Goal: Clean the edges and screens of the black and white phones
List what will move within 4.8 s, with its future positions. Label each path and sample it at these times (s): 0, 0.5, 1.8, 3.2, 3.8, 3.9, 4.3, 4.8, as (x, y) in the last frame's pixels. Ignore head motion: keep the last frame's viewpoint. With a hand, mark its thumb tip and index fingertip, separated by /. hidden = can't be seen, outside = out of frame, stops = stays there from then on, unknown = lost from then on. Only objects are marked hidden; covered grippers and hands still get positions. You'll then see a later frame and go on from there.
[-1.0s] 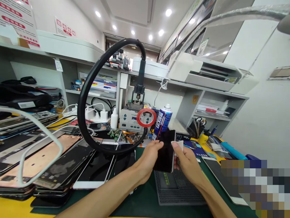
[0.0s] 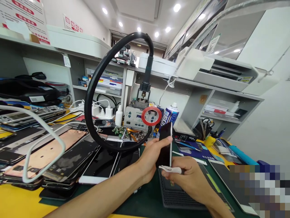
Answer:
black smartphone with silver edge: (165, 146) (163, 143) (161, 151) (161, 152) (161, 154) (162, 154) (162, 152) (162, 151)
small white cleaning wipe: (171, 170) (163, 168) (161, 170) (166, 165) (168, 168) (168, 169) (168, 166) (164, 168)
left hand: (171, 137)/(164, 144) (170, 137)/(163, 146) (164, 136)/(164, 146) (164, 138)/(167, 150) (166, 139)/(168, 152) (166, 140)/(168, 152) (167, 139)/(168, 150) (169, 141)/(167, 150)
right hand: (163, 171)/(170, 181) (160, 166)/(170, 178) (161, 168)/(172, 180) (159, 166)/(166, 171) (161, 168)/(170, 176) (162, 169)/(170, 176) (162, 166)/(170, 173) (160, 171)/(169, 173)

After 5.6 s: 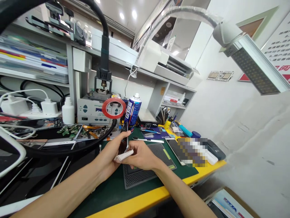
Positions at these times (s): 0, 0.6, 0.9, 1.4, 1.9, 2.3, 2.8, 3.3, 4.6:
black smartphone with silver edge: (125, 141) (125, 143) (125, 144) (126, 142) (128, 141) (126, 144) (125, 143) (124, 143) (122, 132)
small white cleaning wipe: (124, 156) (125, 155) (125, 156) (127, 152) (127, 151) (122, 156) (122, 155) (126, 150) (131, 148)
left hand: (132, 133)/(129, 144) (133, 133)/(128, 142) (133, 133)/(128, 143) (134, 134)/(129, 143) (134, 135)/(131, 142) (134, 135)/(130, 141) (132, 134)/(128, 143) (130, 133)/(126, 144) (120, 119)/(131, 123)
right hand: (117, 165)/(127, 159) (117, 160)/(122, 159) (116, 162)/(121, 161) (119, 157)/(126, 161) (120, 156)/(123, 158) (116, 163)/(123, 157) (116, 161)/(125, 157) (120, 153)/(122, 159) (128, 143)/(125, 167)

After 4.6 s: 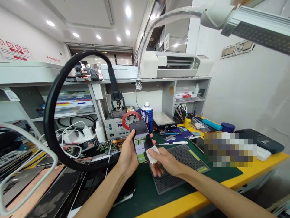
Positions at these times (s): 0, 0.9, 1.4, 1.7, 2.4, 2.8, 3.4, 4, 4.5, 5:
black smartphone with silver edge: (142, 140) (153, 150) (155, 154) (153, 154) (155, 159) (157, 160) (155, 156) (145, 143) (138, 141) (138, 143)
small white cleaning wipe: (153, 154) (157, 144) (161, 138) (160, 138) (163, 137) (161, 138) (153, 145) (145, 160) (144, 156) (152, 150)
left hand: (137, 130)/(147, 131) (147, 134)/(157, 136) (148, 136)/(165, 146) (147, 136)/(165, 148) (148, 138)/(168, 152) (148, 138)/(169, 157) (146, 136)/(163, 142) (135, 130)/(153, 133) (124, 131)/(144, 130) (126, 131)/(144, 129)
right hand: (149, 150)/(152, 172) (154, 143)/(155, 147) (158, 135)/(162, 151) (158, 135)/(162, 155) (159, 133)/(161, 152) (158, 136)/(159, 150) (150, 148)/(149, 149) (144, 168)/(147, 141) (140, 160)/(144, 160) (149, 148)/(153, 167)

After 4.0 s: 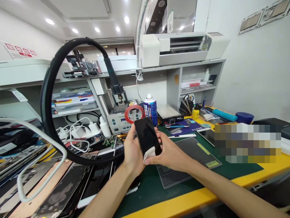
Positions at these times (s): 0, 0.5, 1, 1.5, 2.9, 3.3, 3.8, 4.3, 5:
black smartphone with silver edge: (148, 138) (140, 136) (140, 138) (141, 137) (142, 144) (147, 147) (147, 150) (151, 152) (152, 154)
small white cleaning wipe: (149, 155) (148, 151) (156, 145) (157, 141) (152, 144) (148, 152) (157, 139) (149, 152) (150, 145)
left hand: (137, 125)/(156, 127) (125, 125)/(147, 124) (127, 125)/(147, 123) (122, 122)/(144, 120) (130, 128)/(144, 124) (136, 131)/(151, 128) (134, 131)/(148, 126) (139, 135)/(151, 125) (141, 135)/(153, 126)
right hand: (148, 163)/(151, 135) (144, 155)/(147, 155) (152, 143)/(158, 162) (151, 140)/(159, 158) (147, 147)/(155, 156) (144, 155)/(150, 154) (153, 138)/(152, 148) (143, 156)/(148, 153) (144, 147)/(148, 147)

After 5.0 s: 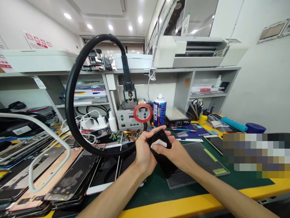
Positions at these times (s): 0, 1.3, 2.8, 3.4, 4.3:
black smartphone with silver edge: (162, 153) (169, 154) (147, 136) (151, 139) (236, 147)
small white cleaning wipe: (159, 144) (162, 143) (166, 139) (165, 147) (254, 147)
left hand: (152, 133)/(164, 126) (155, 126)/(171, 127) (137, 117)/(139, 114) (138, 119)/(140, 116) (166, 131)/(169, 131)
right hand: (154, 145)/(156, 146) (156, 143)/(163, 136) (164, 137)/(174, 161) (160, 149)/(164, 154) (242, 141)/(250, 149)

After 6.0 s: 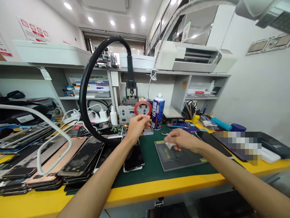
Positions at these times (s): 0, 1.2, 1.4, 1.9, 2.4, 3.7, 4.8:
small white cleaning wipe: (170, 144) hidden hidden hidden hidden (153, 149) (153, 149)
black phone in clear case: (134, 157) (138, 156) (140, 155) (146, 150) (156, 138) (158, 121) (152, 115)
left hand: (151, 117)/(151, 119) (148, 114)/(147, 115) (147, 113)/(147, 113) (143, 111)/(145, 112) (138, 166)/(140, 157) (153, 120)/(152, 123) (148, 109)/(154, 111)
right hand: (163, 138)/(168, 145) (136, 155)/(145, 155) (138, 152)/(147, 155) (145, 146)/(147, 151) (155, 134)/(153, 136) (160, 119)/(156, 119) (162, 112)/(159, 114)

